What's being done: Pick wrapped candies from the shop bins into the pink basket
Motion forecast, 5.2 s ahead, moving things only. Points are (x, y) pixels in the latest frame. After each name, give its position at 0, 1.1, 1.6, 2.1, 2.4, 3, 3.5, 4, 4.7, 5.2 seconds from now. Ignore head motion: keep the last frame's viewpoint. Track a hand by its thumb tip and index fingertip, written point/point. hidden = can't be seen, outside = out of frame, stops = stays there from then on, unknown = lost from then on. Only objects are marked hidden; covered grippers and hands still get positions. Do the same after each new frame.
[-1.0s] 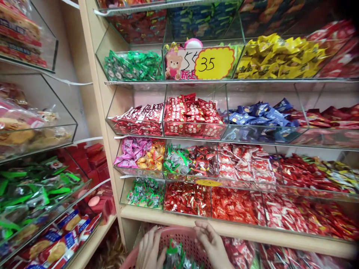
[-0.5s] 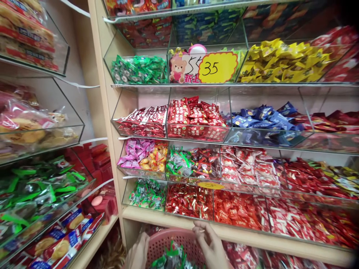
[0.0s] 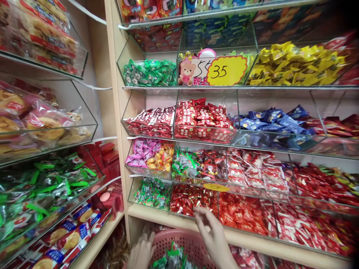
left hand: (150, 245)/(154, 233) (150, 248)/(154, 235) (151, 248)/(154, 234) (149, 248)/(154, 235) (150, 247)/(154, 234) (148, 248)/(154, 235) (148, 248)/(154, 235) (148, 248)/(154, 235) (149, 248)/(154, 235) (160, 227)/(163, 214)
right hand: (197, 215)/(193, 210) (198, 166)/(197, 168) (194, 255)/(190, 256) outside/(194, 261) (197, 239)/(189, 237) (196, 169)/(192, 167) (194, 161)/(191, 162) (198, 160)/(194, 160) (201, 164)/(196, 163) (200, 164)/(195, 163)

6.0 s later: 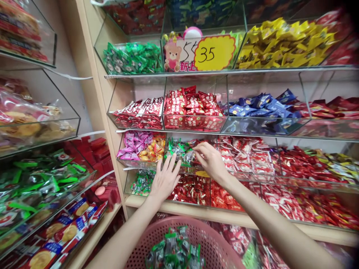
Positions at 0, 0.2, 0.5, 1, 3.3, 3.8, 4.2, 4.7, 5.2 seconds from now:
green and clear wrapped candy: (190, 155) (190, 172) (189, 234) hidden hidden hidden hidden hidden hidden
left hand: (180, 176)/(182, 161) (180, 176)/(182, 161) (179, 175)/(181, 160) (179, 174)/(181, 160) (150, 234)/(151, 223) (150, 235)/(151, 224) (149, 235)/(151, 223) stops
right hand: (196, 152)/(192, 152) (199, 166)/(193, 167) (196, 238)/(192, 237) unknown

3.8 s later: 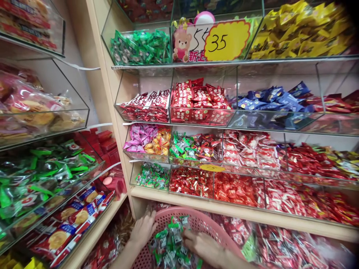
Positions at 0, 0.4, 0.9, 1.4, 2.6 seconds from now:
right hand: (188, 244)/(188, 248) (185, 242)/(187, 244) (184, 217)/(181, 216) (188, 153)/(191, 149) (202, 232)/(196, 222)

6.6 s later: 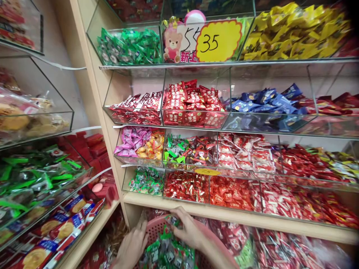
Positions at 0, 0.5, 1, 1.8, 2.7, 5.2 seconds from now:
right hand: (175, 227)/(169, 212) (167, 246)/(165, 226) (178, 147)/(184, 147) (178, 155)/(182, 144) (153, 251)/(151, 237) unknown

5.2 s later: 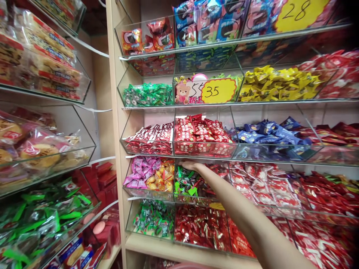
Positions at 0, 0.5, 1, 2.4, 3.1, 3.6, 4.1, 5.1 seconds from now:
green and clear wrapped candy: hidden hidden hidden hidden hidden (180, 186) outside hidden

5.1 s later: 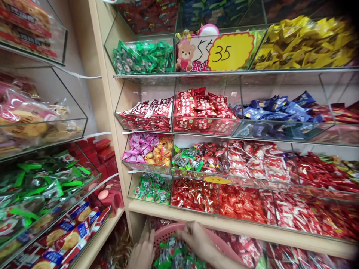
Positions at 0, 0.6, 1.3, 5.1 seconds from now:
right hand: (179, 230)/(186, 241) (174, 159)/(179, 145) (181, 161)/(181, 148) (193, 165)/(194, 160)

